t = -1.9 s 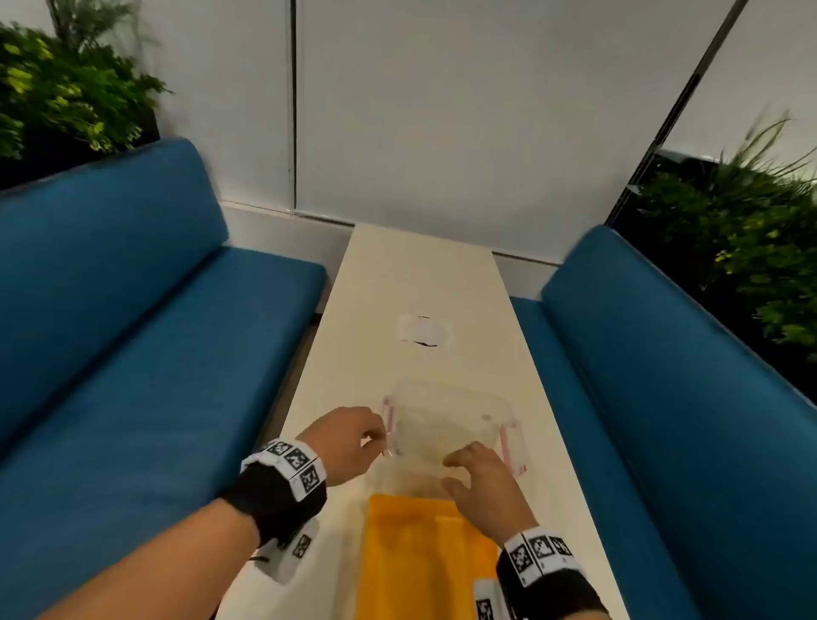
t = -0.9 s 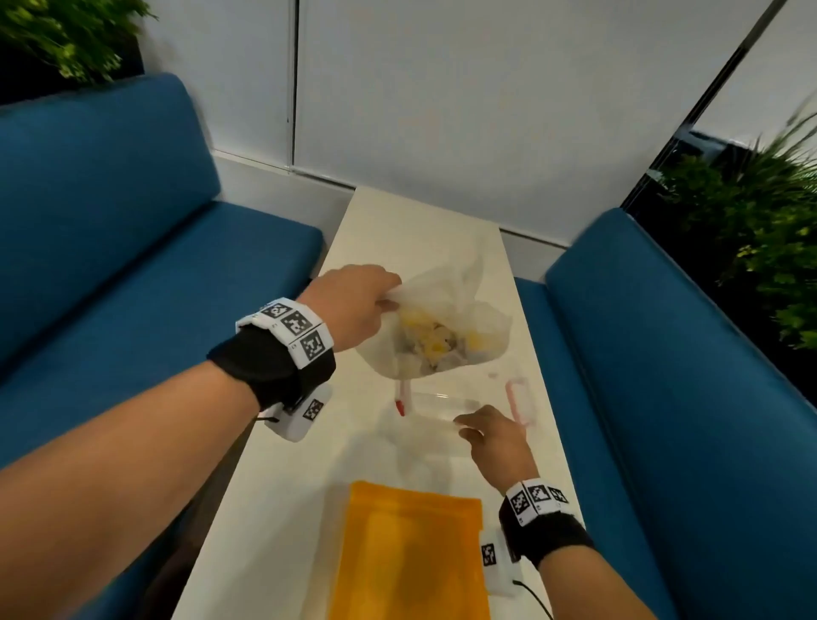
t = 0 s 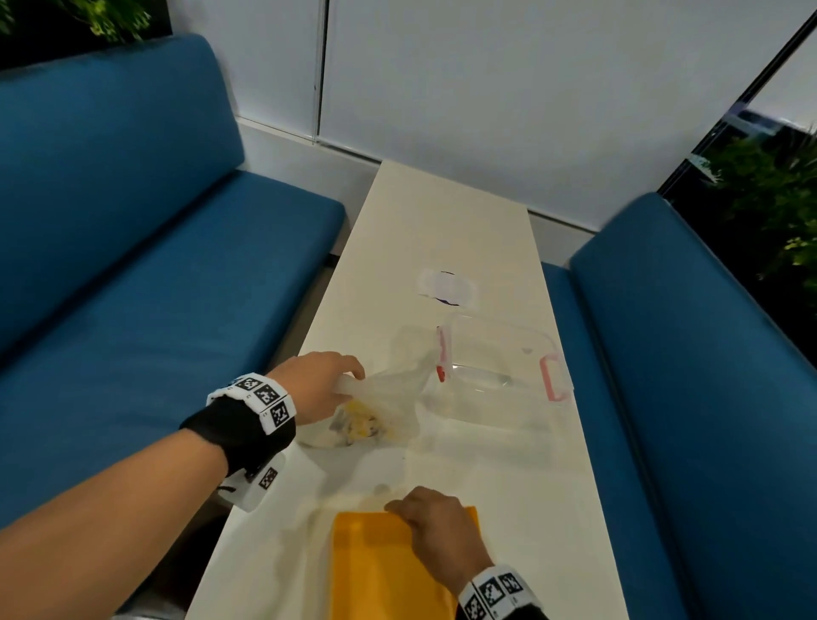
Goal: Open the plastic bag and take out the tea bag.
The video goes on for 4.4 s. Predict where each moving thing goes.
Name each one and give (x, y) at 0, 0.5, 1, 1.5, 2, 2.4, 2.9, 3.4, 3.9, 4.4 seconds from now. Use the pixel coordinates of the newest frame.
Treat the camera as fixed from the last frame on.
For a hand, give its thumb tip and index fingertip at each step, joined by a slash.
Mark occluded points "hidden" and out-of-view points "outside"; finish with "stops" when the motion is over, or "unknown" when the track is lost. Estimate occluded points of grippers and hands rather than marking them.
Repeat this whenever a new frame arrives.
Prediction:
translucent plastic bag: (364, 414) (359, 420) (353, 410) (355, 396) (360, 400) (364, 399) (364, 403) (359, 409) (364, 400) (359, 411)
yellow tray: (398, 578) (399, 560) stops
left hand: (349, 391)/(362, 376) (304, 385)/(309, 379) (297, 369)/(304, 364) (281, 344)/(285, 329) (300, 338)/(291, 353) (285, 340)/(295, 353) (305, 366)/(296, 366) (375, 336)/(385, 318) (319, 326)/(321, 333) (320, 357)/(305, 357)
right hand: (418, 517)/(384, 501) (433, 399)/(440, 391) (432, 362)/(427, 346) (461, 364)/(454, 359) (462, 361)/(462, 361) (470, 356)/(467, 358) (469, 358)/(466, 360) (446, 362)/(446, 361) (468, 369)/(467, 371) (422, 367)/(443, 378)

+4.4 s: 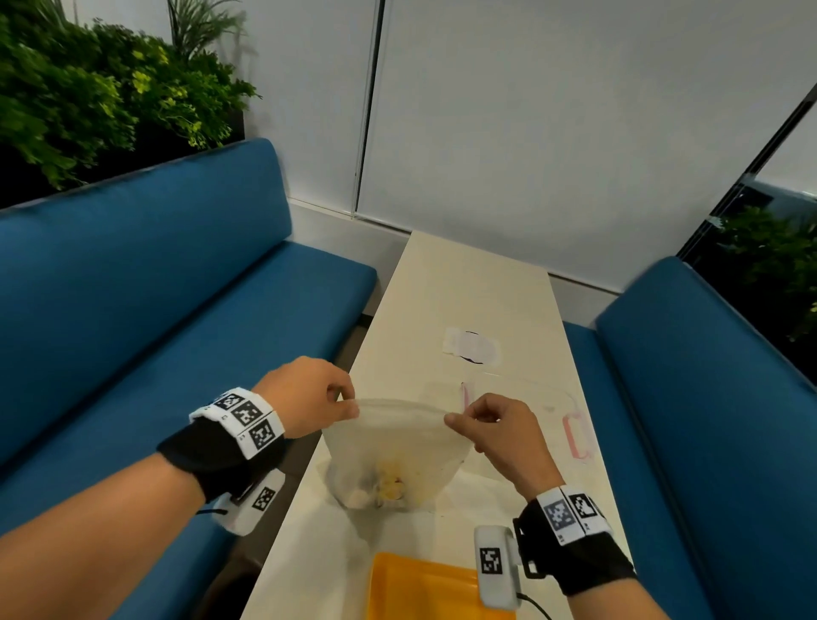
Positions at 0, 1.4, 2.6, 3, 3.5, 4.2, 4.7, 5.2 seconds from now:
translucent plastic bag: (392, 454) (368, 426) (348, 458) (343, 466) (345, 467) (356, 470) (361, 490) (370, 492)
left hand: (360, 404)/(347, 404) (347, 450)/(359, 431) (351, 487)/(343, 491) (316, 415)/(331, 444) (341, 476)/(351, 462) (366, 506)/(392, 468) (361, 531)/(380, 490) (385, 501)/(382, 502)
right hand: (447, 416)/(466, 427) (441, 492)/(436, 487) (415, 446)/(394, 451) (391, 468)/(404, 474) (397, 457)/(398, 472) (420, 467)/(405, 457) (422, 475)/(405, 466) (430, 480)/(412, 468)

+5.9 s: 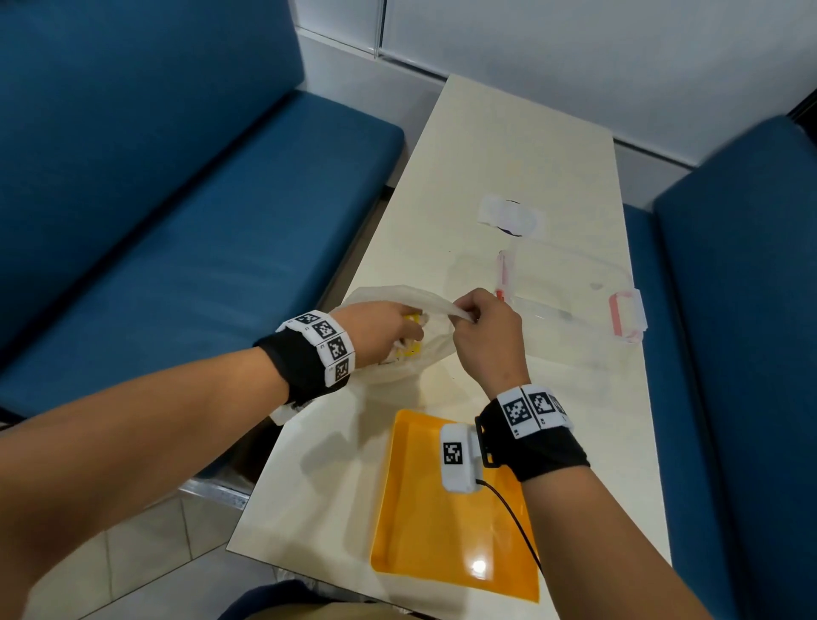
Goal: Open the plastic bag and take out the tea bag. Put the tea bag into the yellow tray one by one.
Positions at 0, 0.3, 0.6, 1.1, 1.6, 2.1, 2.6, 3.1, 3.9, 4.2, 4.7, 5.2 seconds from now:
translucent plastic bag: (408, 327) (404, 338) (398, 342) (381, 350) stops
bunch of white and yellow tea bags: (411, 335) (404, 327) (397, 320) (408, 314) (391, 332) (375, 359) (379, 373) (328, 437) (358, 485) (354, 490) (353, 488) (354, 469)
tea bag with yellow tag: hidden hidden hidden hidden hidden hidden hidden (444, 404) (405, 425) (401, 428) (399, 428) hidden
left hand: (395, 341)/(421, 330) (398, 331)/(427, 305) (398, 323)/(419, 292) (421, 306)/(434, 269) (391, 316)/(417, 315) (376, 318)/(402, 328) (386, 333)/(406, 347) (350, 402)/(374, 410) (385, 458)/(399, 468) (379, 465)/(396, 475) (378, 459)/(396, 472) (385, 426)/(399, 454)
right hand: (467, 320)/(453, 313) (459, 311)/(455, 309) (452, 303)/(457, 280) (440, 311)/(435, 284) (408, 323)/(413, 310) (386, 357)/(383, 304) (410, 361)/(396, 344) (462, 403)/(453, 401) (415, 424)/(412, 423) (406, 424)/(409, 424) (401, 423)/(404, 416) (377, 476)/(378, 452)

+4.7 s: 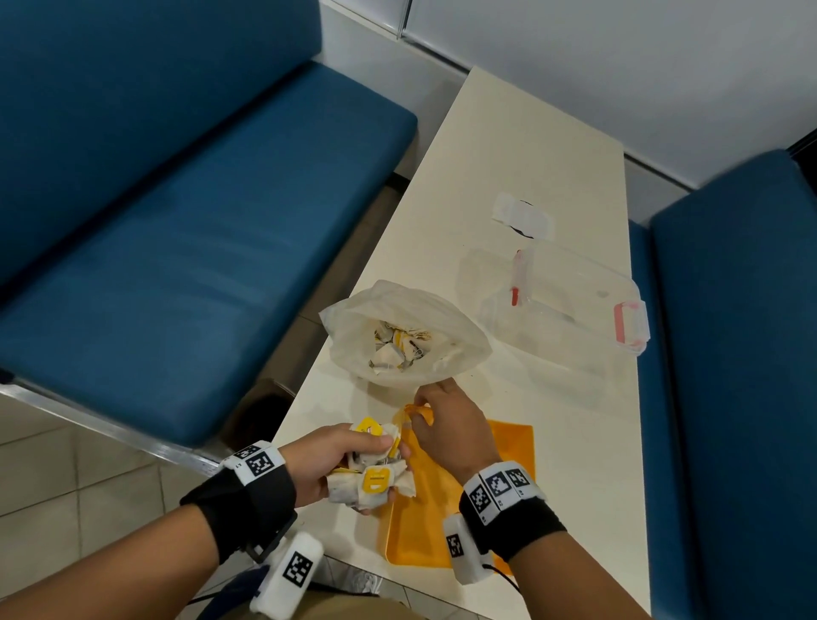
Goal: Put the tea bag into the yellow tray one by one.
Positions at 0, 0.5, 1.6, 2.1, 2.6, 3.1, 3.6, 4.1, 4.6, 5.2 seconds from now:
bunch of white and yellow tea bags: (370, 467) (372, 449) (369, 447) (374, 449) (374, 448) (375, 445) (369, 444) (368, 442) (357, 440) (348, 439)
tea bag with yellow tag: hidden (387, 457) (428, 455) (416, 429) (411, 422) stops
tea bag with yellow tag: hidden hidden hidden hidden hidden (403, 444) (417, 446) (416, 451) (435, 454) (412, 443)
left hand: (398, 441)/(412, 455) (406, 410)/(415, 438) (386, 413)/(405, 431) (393, 415)/(411, 436) (392, 413)/(412, 432) (399, 403)/(418, 427) (394, 412)/(415, 418) (399, 426)/(406, 423) (379, 423)/(390, 421) (374, 422)/(380, 420)
right hand: (414, 408)/(416, 402) (397, 457)/(399, 434) (439, 453)/(440, 451) (423, 436)/(422, 431) (432, 427)/(432, 416) (403, 459)/(398, 440) (425, 446)/(426, 427) (412, 454)/(415, 429) (433, 456)/(438, 454) (420, 446)/(414, 439)

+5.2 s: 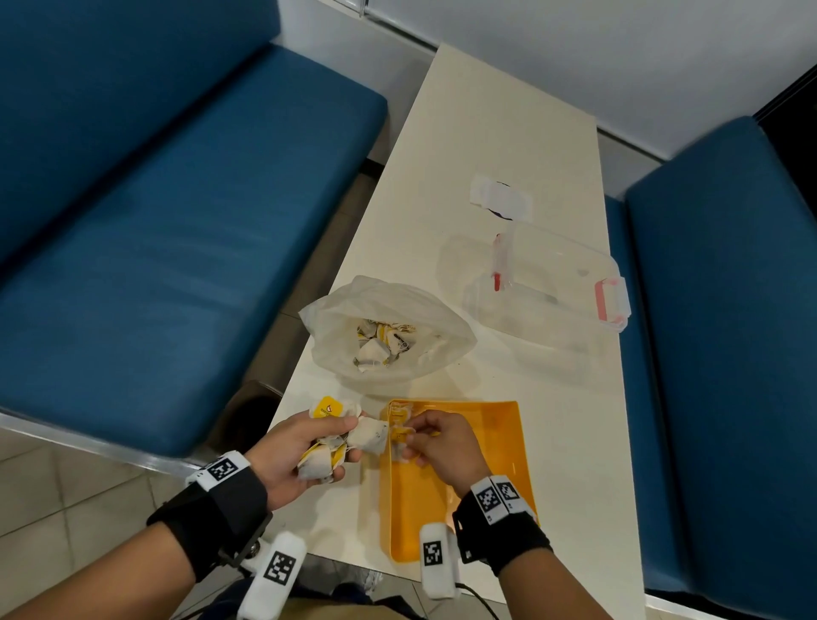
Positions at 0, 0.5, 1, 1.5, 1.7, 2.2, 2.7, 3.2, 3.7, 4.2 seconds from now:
bunch of white and yellow tea bags: (337, 442) (341, 444) (351, 444) (354, 446) (345, 444) (346, 438) (360, 436) (364, 435) (365, 438) (367, 460)
tea bag with yellow tag: hidden hidden (387, 436) (384, 437) (402, 434) (418, 456) (406, 469) (403, 449) stops
left hand: (362, 423)/(369, 419) (368, 426)/(376, 424) (374, 408)/(389, 417) (378, 409)/(392, 431) (367, 407)/(383, 420) (368, 405)/(384, 418) (381, 400)/(396, 417) (385, 399)/(400, 414) (394, 410)/(404, 418) (405, 467)/(413, 441)
right hand: (411, 439)/(405, 433) (405, 435)/(409, 421) (386, 448)/(385, 433) (397, 437)/(390, 425) (418, 425)/(414, 420) (422, 446)/(421, 445) (408, 466)/(410, 464) (406, 445)/(402, 439) (419, 416)/(417, 413) (396, 438)/(349, 424)

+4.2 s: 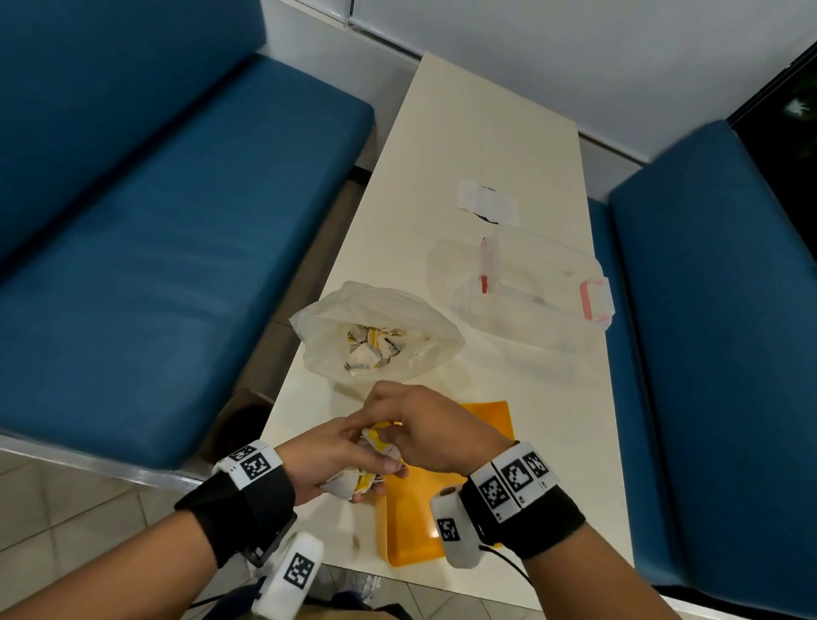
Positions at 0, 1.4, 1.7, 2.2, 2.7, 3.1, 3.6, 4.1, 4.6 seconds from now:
bunch of white and yellow tea bags: (360, 463) (349, 456) (358, 452) (367, 451) (366, 450) (350, 463) (338, 467) (366, 430) (369, 428)
tea bag with yellow tag: (379, 436) (409, 468) (399, 459) (397, 461) (394, 460) stops
tea bag with yellow tag: hidden (367, 438) (374, 437) (378, 442) (377, 441) (381, 434) (418, 398) (395, 431) (408, 426)
left hand: (398, 468)/(405, 443) (374, 465)/(382, 439) (377, 461)/(389, 436) (381, 463)/(394, 437) (378, 466)/(390, 443) (384, 459)/(396, 445) (375, 465)/(382, 451) (398, 444)/(402, 419) (402, 433)/(395, 432)
right hand: (388, 440)/(342, 428) (418, 453)/(418, 454) (400, 457)/(398, 454) (395, 484)/(406, 465) (396, 459)/(399, 456) (395, 446)/(383, 418) (434, 407)/(427, 404) (408, 435)/(398, 425) (411, 429)/(413, 428)

